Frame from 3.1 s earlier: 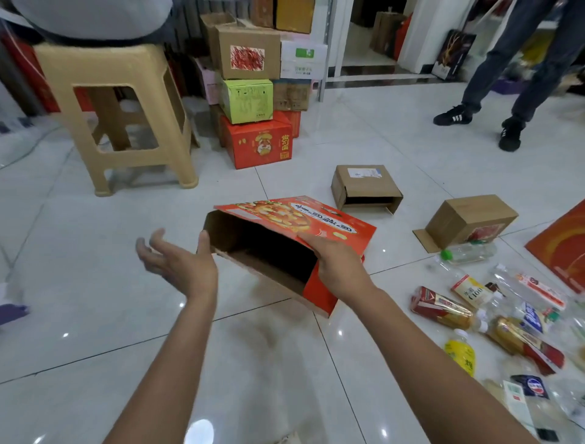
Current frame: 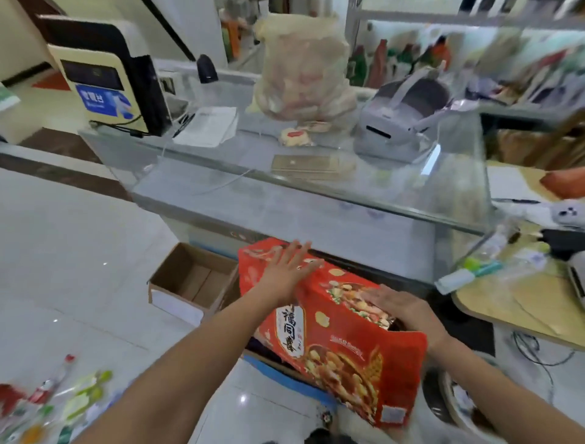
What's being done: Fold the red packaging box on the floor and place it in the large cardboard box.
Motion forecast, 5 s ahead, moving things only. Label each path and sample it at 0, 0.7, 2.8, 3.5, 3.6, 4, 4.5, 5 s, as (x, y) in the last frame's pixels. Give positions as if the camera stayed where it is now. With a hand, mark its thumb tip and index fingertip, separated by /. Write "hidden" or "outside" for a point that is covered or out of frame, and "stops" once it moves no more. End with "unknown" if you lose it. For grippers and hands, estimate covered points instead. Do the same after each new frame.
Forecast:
red food gift box: (329, 331) (309, 306) (318, 327) (249, 315) (249, 315) hidden hidden hidden
left hand: (296, 300)/(321, 255) (307, 313)/(333, 268) (286, 326)/(302, 293) outside outside outside outside outside
right hand: (368, 345)/(352, 322) (379, 319)/(349, 281) (356, 325)/(386, 328) (137, 369)/(161, 354) (82, 411)/(110, 385) outside outside outside

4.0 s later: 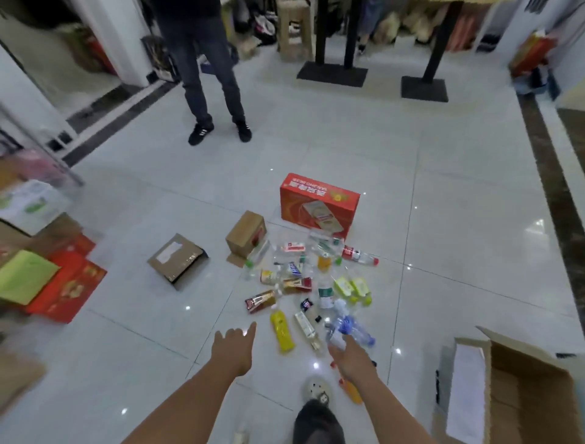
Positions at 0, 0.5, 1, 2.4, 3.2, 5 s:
small brown box with white shipping label: (177, 259) (177, 259) (177, 259) (187, 268) (200, 273) (352, 302)
small brown taped box with red picture: (247, 235) (247, 235) (247, 235) (236, 257) (241, 254) (434, 314)
left hand: (240, 351)/(251, 318) (252, 298)/(250, 279) (237, 297)/(234, 281) (198, 299)/(198, 285) (206, 285)/(209, 275) (317, 299)/(329, 291)
right hand: (327, 343)/(341, 339) (279, 289)/(284, 286) (276, 275)/(279, 268) (249, 300)/(244, 295) (243, 290)/(242, 287) (437, 361)/(438, 357)

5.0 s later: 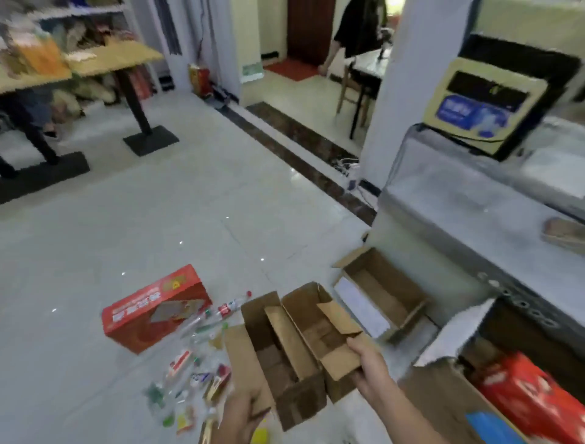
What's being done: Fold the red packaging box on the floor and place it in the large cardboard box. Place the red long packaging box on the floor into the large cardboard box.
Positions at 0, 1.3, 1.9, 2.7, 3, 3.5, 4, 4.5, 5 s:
small brown box with white shipping label: (274, 362) outside outside outside outside (575, 382) stops
small brown taped box with red picture: (324, 334) outside outside hidden hidden hidden hidden hidden hidden
left hand: (257, 398)/(256, 379) outside/(583, 332) (574, 326)/(568, 323) outside outside (552, 379)/(540, 363) (485, 352)/(460, 334) outside (249, 411)/(218, 407)
right hand: (344, 340)/(341, 336) outside outside outside outside outside (518, 342)/(511, 347) (356, 395)/(347, 383) (271, 336)/(269, 327)

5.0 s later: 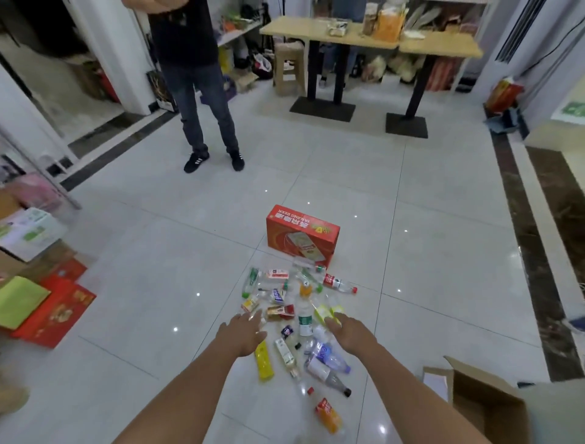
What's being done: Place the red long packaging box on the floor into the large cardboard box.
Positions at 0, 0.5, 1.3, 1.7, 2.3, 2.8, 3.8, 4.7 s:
long red Yanjing Beer box: (303, 236) (303, 236) (303, 236) (303, 236) (301, 215) (317, 216) (362, 280) outside
left hand: (267, 331)/(260, 307) (303, 251)/(297, 238) (363, 179)/(345, 187) (342, 208)/(336, 220) (318, 222)/(311, 225) (313, 224)/(308, 223) (446, 322)/(430, 307) outside
right hand: (325, 316)/(332, 313) (349, 237)/(355, 240) (386, 157)/(384, 162) (350, 192)/(349, 198) (321, 207)/(317, 213) (333, 190)/(334, 191) (328, 223)/(322, 219) outside

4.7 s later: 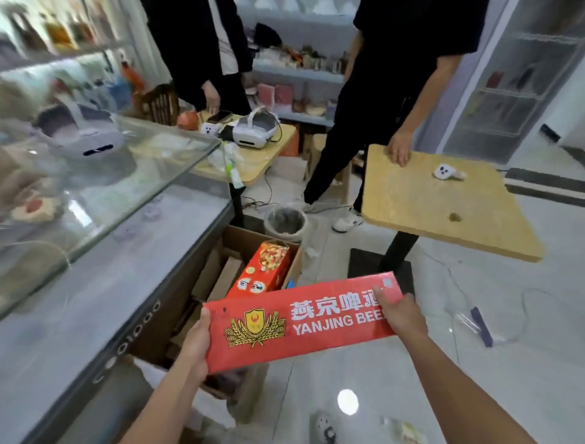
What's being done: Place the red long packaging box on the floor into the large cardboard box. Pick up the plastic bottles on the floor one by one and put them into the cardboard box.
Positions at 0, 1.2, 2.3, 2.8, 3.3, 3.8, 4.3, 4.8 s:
long red Yanjing Beer box: (303, 320) (220, 236) (237, 254) (221, 268) (219, 269) (209, 280) (213, 253) (209, 315)
left hand: (210, 308)/(229, 315) (155, 280)/(176, 285) (187, 301)/(205, 305) (165, 330)/(183, 344) (171, 333)/(187, 345) (184, 330)/(169, 359) (203, 357)/(202, 391) outside
right hand: (376, 283)/(393, 299) (238, 199)/(251, 202) (247, 223)/(265, 227) (235, 234)/(246, 231) (227, 234)/(240, 228) (221, 244)/(234, 234) (184, 301)/(186, 303) outside

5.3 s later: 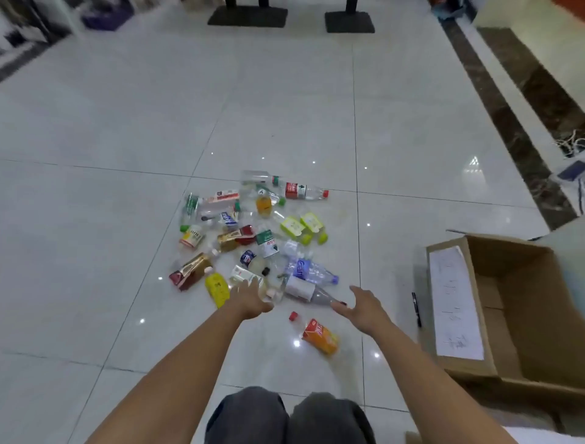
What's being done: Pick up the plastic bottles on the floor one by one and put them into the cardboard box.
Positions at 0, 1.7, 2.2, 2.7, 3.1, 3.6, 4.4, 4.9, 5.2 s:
orange-label bottle with red cap: (317, 335) (326, 292) (499, 277) hidden hidden hidden hidden hidden hidden
grey bottle with white label and black cap: (307, 291) (359, 251) (425, 300) (521, 369) hidden hidden hidden hidden (495, 348)
blue Ganten water bottle: (310, 272) (310, 272) (310, 272) (310, 272) (310, 272) (310, 272) (305, 280) (318, 267) (418, 243)
pale bottle with white and green label: (249, 279) (249, 279) (249, 279) (249, 279) (249, 279) (249, 279) (246, 279) (254, 257) (353, 218)
left hand: (273, 300)/(253, 273) (283, 285)/(285, 286) (456, 281)/(450, 276) (486, 316)/(489, 286) (312, 257)/(312, 244) (249, 282)/(249, 259) (264, 291)/(227, 285) (270, 254)/(262, 258) (365, 228)/(353, 224)
right hand: (329, 303)/(350, 287) (360, 285)/(364, 286) unknown

